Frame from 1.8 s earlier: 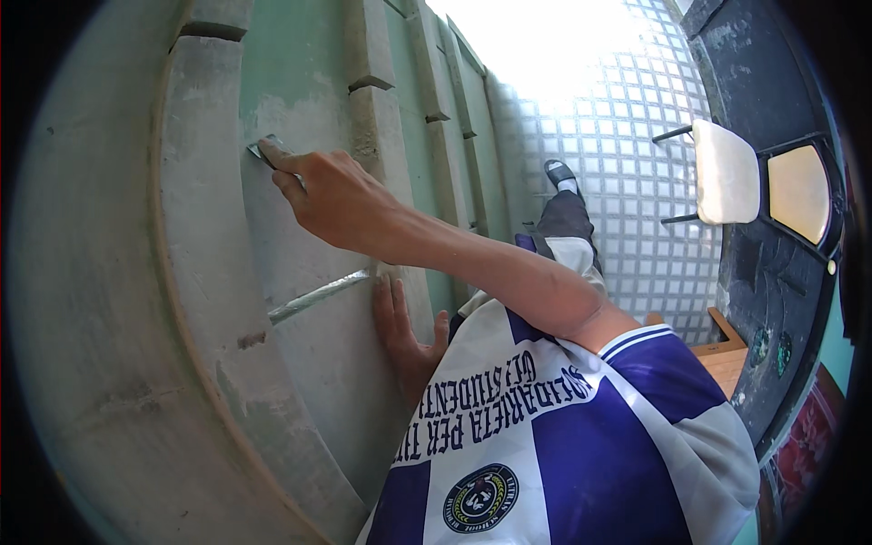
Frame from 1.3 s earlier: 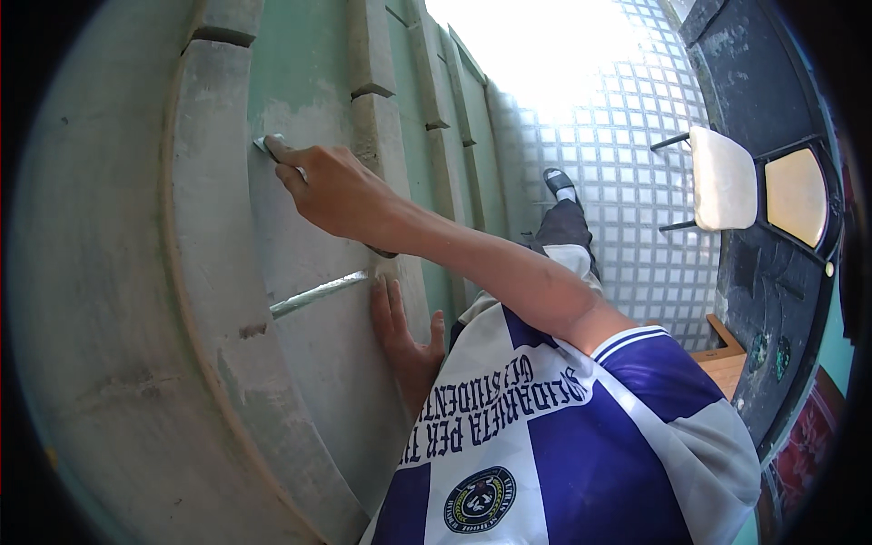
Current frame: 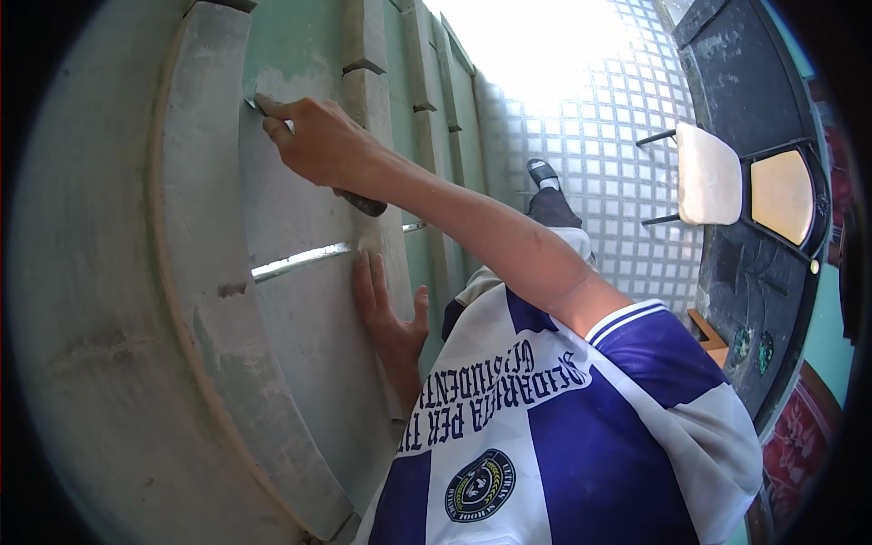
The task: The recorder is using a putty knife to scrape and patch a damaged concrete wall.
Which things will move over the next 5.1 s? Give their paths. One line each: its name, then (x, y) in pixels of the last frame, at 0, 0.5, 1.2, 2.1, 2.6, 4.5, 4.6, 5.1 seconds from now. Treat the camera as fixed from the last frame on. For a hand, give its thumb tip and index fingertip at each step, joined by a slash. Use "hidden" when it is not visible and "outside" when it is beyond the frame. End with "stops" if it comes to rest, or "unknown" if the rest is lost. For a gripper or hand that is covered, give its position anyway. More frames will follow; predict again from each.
putty knife with black and yellow handle: (308, 149) (308, 141) (314, 138) (310, 113) (312, 136) (330, 173) (327, 169) (317, 153)
right hand: (271, 122)/(261, 100) (273, 113)/(264, 97) (282, 116)/(273, 96) (274, 89)/(270, 72) (275, 112)/(268, 92) (299, 149)/(329, 177) (296, 142)/(321, 172) (267, 119)/(284, 150)

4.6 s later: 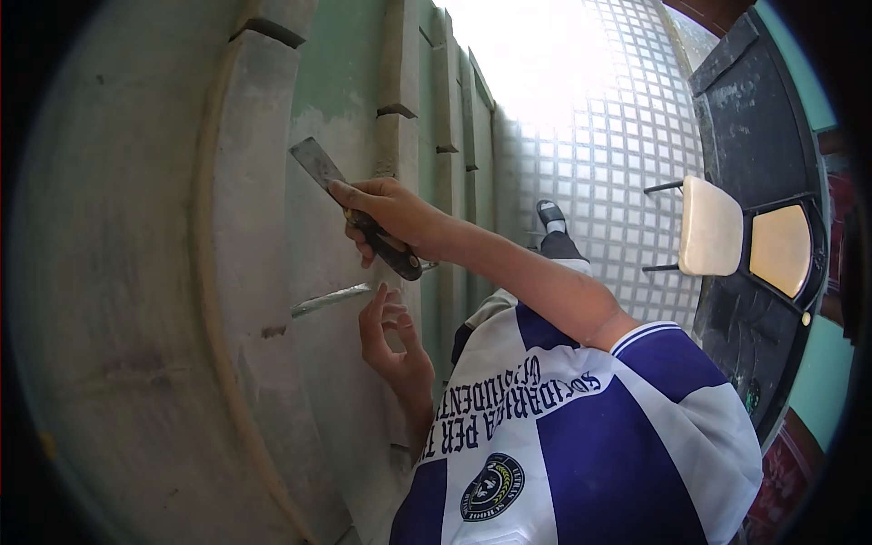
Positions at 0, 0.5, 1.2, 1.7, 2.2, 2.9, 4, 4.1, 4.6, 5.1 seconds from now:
putty knife with black and yellow handle: (360, 217) (352, 201) (348, 207) (353, 202) (356, 198) (361, 188) (413, 191) (407, 206) (389, 205) (386, 202)
left hand: (406, 312)/(384, 286) (389, 356)/(370, 345) (258, 447)/(218, 448) (251, 387)/(225, 380) (250, 387)/(225, 377) (244, 383)/(229, 375) (262, 391)/(243, 374) (267, 386)/(242, 372) (261, 383)/(233, 375) (266, 378)/(230, 392)
right hand: (333, 187)/(354, 219) (306, 161)/(320, 194) (301, 149)/(317, 186) (306, 142)/(321, 174) (306, 133)/(319, 165) (312, 130)/(334, 163) (384, 141)/(389, 169) (374, 158)/(383, 188) (358, 155)/(368, 184) (352, 152)/(372, 190)

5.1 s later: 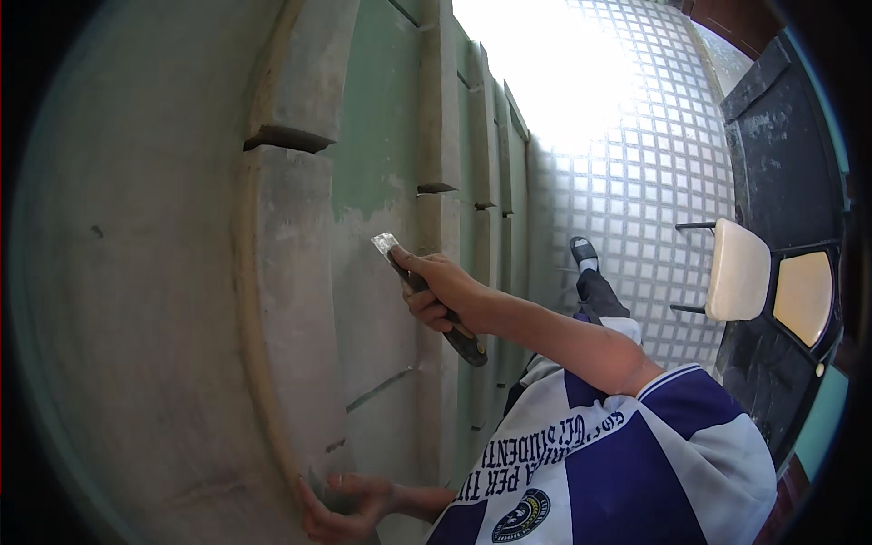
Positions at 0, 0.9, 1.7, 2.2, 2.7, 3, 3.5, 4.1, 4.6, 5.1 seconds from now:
putty knife with black and yellow handle: (429, 300) (419, 283) (419, 291) (419, 262) (426, 286) (419, 254) (426, 283) (423, 243) (412, 297) (420, 262)
left hand: (329, 478)/(294, 482) (319, 495)/(286, 490) (325, 489)/(291, 480) (325, 484)/(292, 480) (342, 491)/(295, 479) (313, 492)/(291, 478) (334, 495)/(298, 484) (353, 497)/(299, 476) (344, 492)/(305, 481) (344, 486)/(304, 465)
right hand: (393, 245)/(415, 286) (378, 236)/(388, 269) (376, 225)/(391, 261) (382, 197)/(396, 233) (385, 226)/(408, 260) (384, 190)/(402, 225) (380, 220)/(407, 256) (389, 172)/(405, 214) (374, 226)/(398, 269) (382, 191)/(398, 229)

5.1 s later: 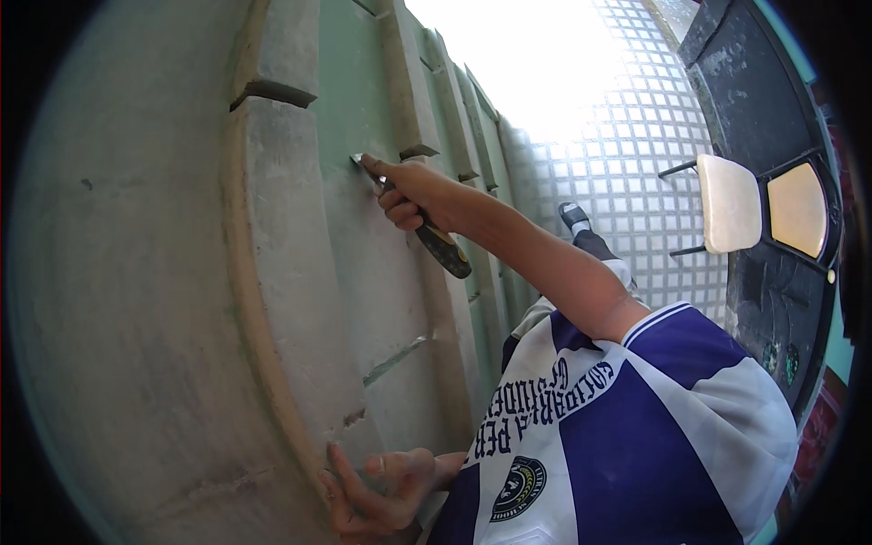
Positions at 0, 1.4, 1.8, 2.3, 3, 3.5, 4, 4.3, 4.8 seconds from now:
putty knife with black and yellow handle: (413, 218) (439, 269) (414, 209) (423, 223) (423, 227) (422, 227) (425, 224) (409, 198) (423, 236)
left hand: (368, 465)/(320, 453) (410, 499)/(366, 468) (375, 482)/(307, 510) (359, 480)/(323, 494) (354, 485)/(324, 501) (357, 483)/(318, 494) (358, 488)/(320, 496) (359, 495)/(327, 498) (363, 490)/(323, 490)
right hand: (364, 154)/(386, 188) (383, 215)/(413, 240) (368, 156)/(386, 178) (366, 173)/(395, 193) (367, 179)/(395, 202) (366, 173)/(395, 200) (367, 173)/(395, 201) (364, 147)/(385, 177) (367, 185)/(400, 212)

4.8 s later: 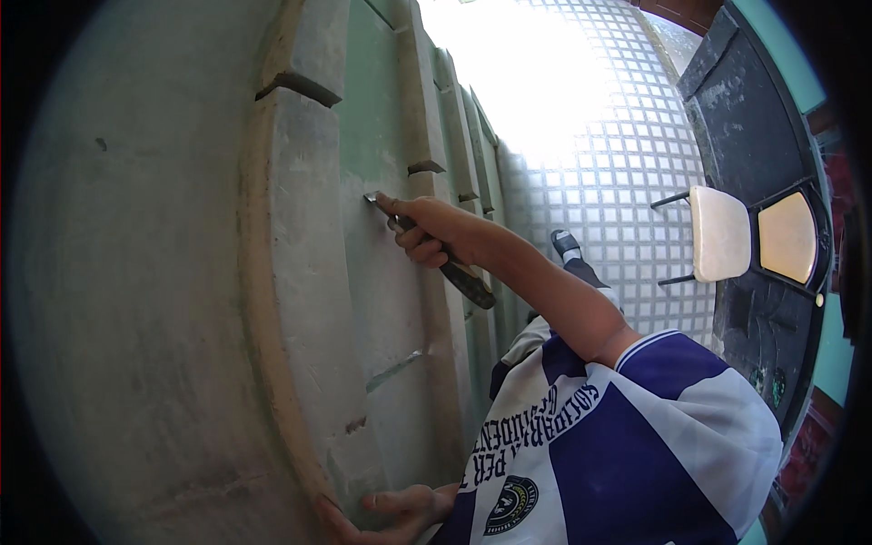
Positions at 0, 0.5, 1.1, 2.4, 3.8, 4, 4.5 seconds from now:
putty knife with black and yellow handle: (431, 252) (416, 205) (565, 223) (638, 224) (421, 342) (410, 338) (403, 325)
left hand: (368, 501)/(321, 501) (364, 501)/(323, 504) (361, 498)/(319, 497) (294, 470)/(292, 487) (366, 482)/(312, 509) (377, 480)/(311, 504) (354, 474)/(288, 503)
right hand: (379, 197)/(411, 227) (376, 144)/(393, 174) (545, 192)/(547, 178) (629, 227)/(614, 222) (363, 287)/(378, 318) (352, 285)/(364, 326) (345, 256)/(364, 309)

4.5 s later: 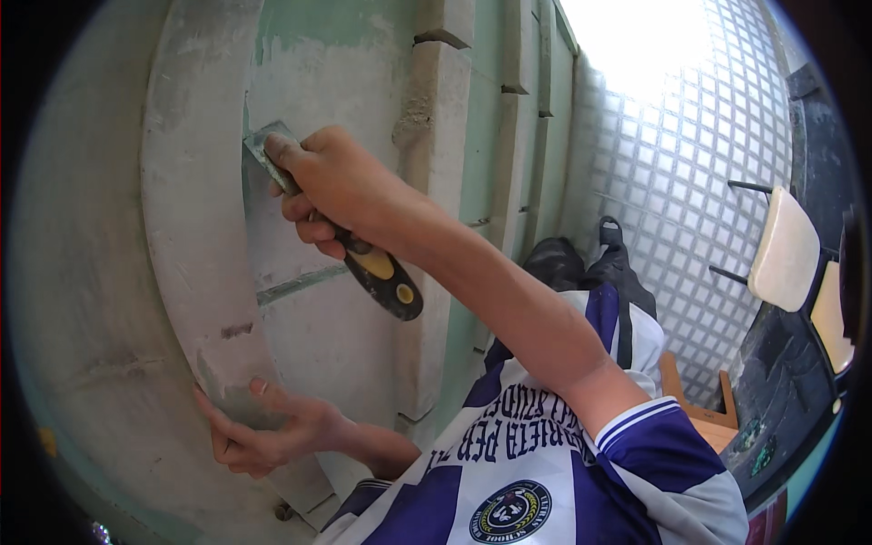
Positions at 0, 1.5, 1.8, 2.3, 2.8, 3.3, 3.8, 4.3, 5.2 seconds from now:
putty knife with black and yellow handle: (334, 225) (336, 225) (332, 233) (363, 141) (314, 147) (311, 130) (324, 148) (325, 113) (306, 200)
left hand: (248, 381)/(193, 392) (253, 389)/(194, 389) (255, 387)/(193, 388) (255, 388)/(191, 388) (253, 396)/(190, 395) (257, 399)/(191, 398) (259, 396)/(193, 394) stops
right hand: (272, 138)/(288, 199) (274, 141)/(294, 201) (284, 148)/(291, 189) (335, 127)/(356, 77) (283, 127)/(282, 83) (290, 110)/(286, 91) (296, 100)/(291, 102) (296, 81)/(294, 63) (297, 192)/(291, 145)

